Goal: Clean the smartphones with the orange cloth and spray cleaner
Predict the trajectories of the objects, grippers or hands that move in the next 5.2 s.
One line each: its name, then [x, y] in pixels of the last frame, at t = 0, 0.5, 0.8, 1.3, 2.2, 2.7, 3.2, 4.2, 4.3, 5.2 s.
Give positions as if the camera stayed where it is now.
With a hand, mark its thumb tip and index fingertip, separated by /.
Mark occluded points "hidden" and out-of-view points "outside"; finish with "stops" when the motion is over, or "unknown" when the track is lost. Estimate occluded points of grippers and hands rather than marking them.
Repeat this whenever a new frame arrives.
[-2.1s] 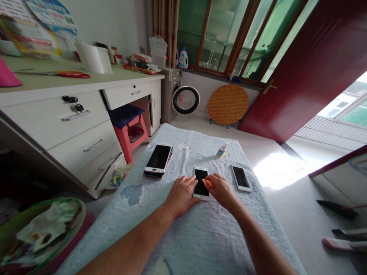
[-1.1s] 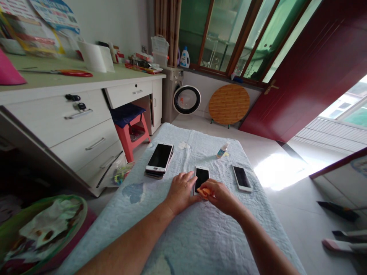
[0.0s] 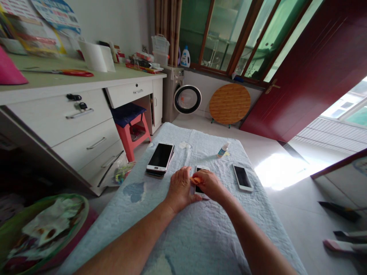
orange cloth: [196, 180] [207, 192] [207, 190] [200, 193] [209, 176] [211, 196] [210, 177] [205, 186] [202, 190] [197, 172]
left hand: [200, 199]/[192, 169] [203, 198]/[200, 180] [199, 200]/[201, 180] [202, 197]/[201, 180] [198, 199]/[200, 180] [198, 199]/[200, 180] [198, 199]/[200, 179] [199, 199]/[200, 178] [200, 198]/[199, 178] [201, 198]/[202, 179]
right hand: [197, 181]/[194, 184] [210, 193]/[203, 194] [208, 193]/[204, 191] [202, 196]/[195, 196] [211, 178]/[207, 175] [209, 197]/[207, 197] [209, 179]/[207, 177] [207, 191]/[199, 187] [202, 192]/[197, 192] [198, 172]/[194, 172]

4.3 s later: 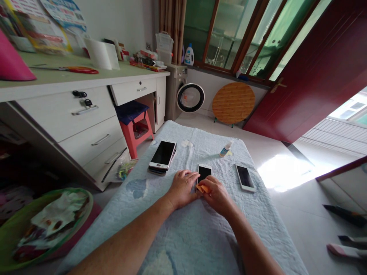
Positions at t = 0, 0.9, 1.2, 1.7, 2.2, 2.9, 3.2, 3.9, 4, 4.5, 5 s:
orange cloth: [204, 189] [199, 170] [200, 165] [206, 175] [206, 193] [211, 169] [209, 165] [204, 164] [207, 165] [203, 164] [199, 172]
left hand: [202, 196]/[201, 176] [203, 197]/[204, 178] [202, 197]/[202, 179] [203, 197]/[202, 179] [204, 196]/[202, 179] [203, 198]/[202, 179] [202, 197]/[202, 178] [202, 197]/[202, 178] [202, 197]/[202, 178] [203, 197]/[202, 178] [201, 197]/[198, 167]
right hand: [204, 191]/[199, 190] [200, 171]/[196, 171] [201, 165]/[199, 165] [207, 176]/[203, 176] [208, 195]/[203, 195] [212, 169]/[210, 171] [211, 166]/[207, 166] [205, 164]/[202, 165] [208, 165]/[206, 166] [205, 164]/[202, 165] [199, 171]/[197, 175]

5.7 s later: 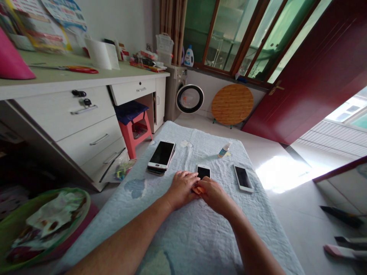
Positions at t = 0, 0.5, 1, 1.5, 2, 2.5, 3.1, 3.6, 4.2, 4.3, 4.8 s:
white smartphone with rose-gold back: [203, 180] [203, 181] [203, 180] [201, 177] [200, 173] [201, 179] [203, 176] stops
orange cloth: [200, 189] [209, 186] [211, 181] [214, 179] [206, 184] [215, 172] [202, 182] [217, 170] stops
left hand: [201, 196]/[201, 181] [199, 197]/[201, 180] [202, 199]/[201, 178] [203, 196]/[199, 177] [198, 189]/[199, 177] [200, 187]/[201, 183] [195, 186]/[200, 185] [195, 185]/[200, 183] [196, 183]/[202, 180] [196, 182]/[201, 181] [198, 178]/[199, 182]
right hand: [200, 190]/[197, 194] [209, 187]/[209, 188] [211, 182]/[210, 181] [212, 180]/[210, 177] [205, 187]/[200, 183] [213, 173]/[210, 171] [203, 185]/[196, 180] [216, 172]/[213, 169] [220, 171]/[216, 166] [220, 170]/[217, 166] [219, 172]/[214, 170]

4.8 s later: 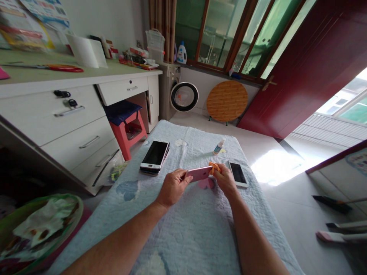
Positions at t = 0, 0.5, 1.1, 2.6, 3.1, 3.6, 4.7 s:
white smartphone with rose-gold back: [198, 174] [195, 169] [191, 173] [192, 167] stops
orange cloth: [214, 167] [211, 172] [203, 171] [210, 173] [195, 175] [205, 173] [198, 175]
left hand: [192, 176]/[193, 180] [186, 172]/[189, 172] [190, 175]/[193, 174] [191, 175]/[195, 172] [192, 173]/[194, 172] [191, 172]/[193, 170] [193, 173]/[195, 172]
right hand: [213, 169]/[210, 168] [212, 174]/[209, 174] [205, 175]/[202, 169] [209, 174]/[207, 171] [198, 179]/[192, 173] [207, 176]/[203, 174] [200, 179]/[195, 174]

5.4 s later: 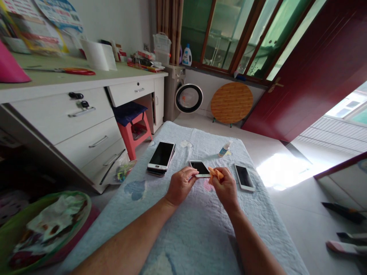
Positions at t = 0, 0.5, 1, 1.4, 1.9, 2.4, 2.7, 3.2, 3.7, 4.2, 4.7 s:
white smartphone with rose-gold back: [200, 169] [196, 169] [197, 167] [203, 177] [202, 177] [204, 176] [205, 175] [206, 175] [201, 174] [198, 165] [202, 173]
orange cloth: [216, 174] [209, 179] [201, 179] [212, 172] [211, 170] [209, 170] [218, 167] [222, 170] [216, 174] [215, 177] [217, 174]
left hand: [197, 176]/[200, 174] [194, 176]/[196, 171] [197, 175]/[190, 165] [198, 179]/[199, 175] [196, 178]/[199, 168] [197, 178]/[195, 162] [196, 179]/[199, 171] [196, 178]/[197, 178] [194, 175]/[194, 177] [189, 169]/[190, 168] [201, 184]/[203, 186]
right hand: [214, 177]/[213, 173] [206, 178]/[206, 174] [202, 182]/[196, 178] [212, 173]/[208, 169] [212, 173]/[207, 167] [211, 173]/[204, 167] [218, 168]/[214, 164] [222, 169]/[218, 169] [216, 177]/[212, 178] [214, 175]/[212, 173] [218, 173]/[217, 171]

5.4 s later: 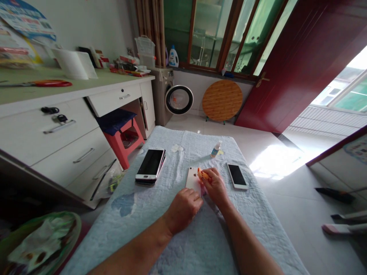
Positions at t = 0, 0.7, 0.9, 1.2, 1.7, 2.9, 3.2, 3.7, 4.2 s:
orange cloth: [204, 176] [197, 179] [194, 189] [195, 193] [200, 173] [200, 171] [198, 168] [190, 168] [190, 169]
left hand: [200, 202]/[198, 208] [199, 202]/[189, 182] [199, 199]/[188, 182] [199, 199]/[188, 189] [198, 202]/[190, 184] [199, 201]/[194, 187] stops
right hand: [203, 177]/[200, 175] [198, 183]/[194, 184] [198, 193]/[193, 196] [200, 198]/[193, 199] [202, 176]/[198, 174] [200, 172]/[197, 173] [198, 168]/[194, 170] [191, 169]/[188, 169] [191, 172]/[187, 170]

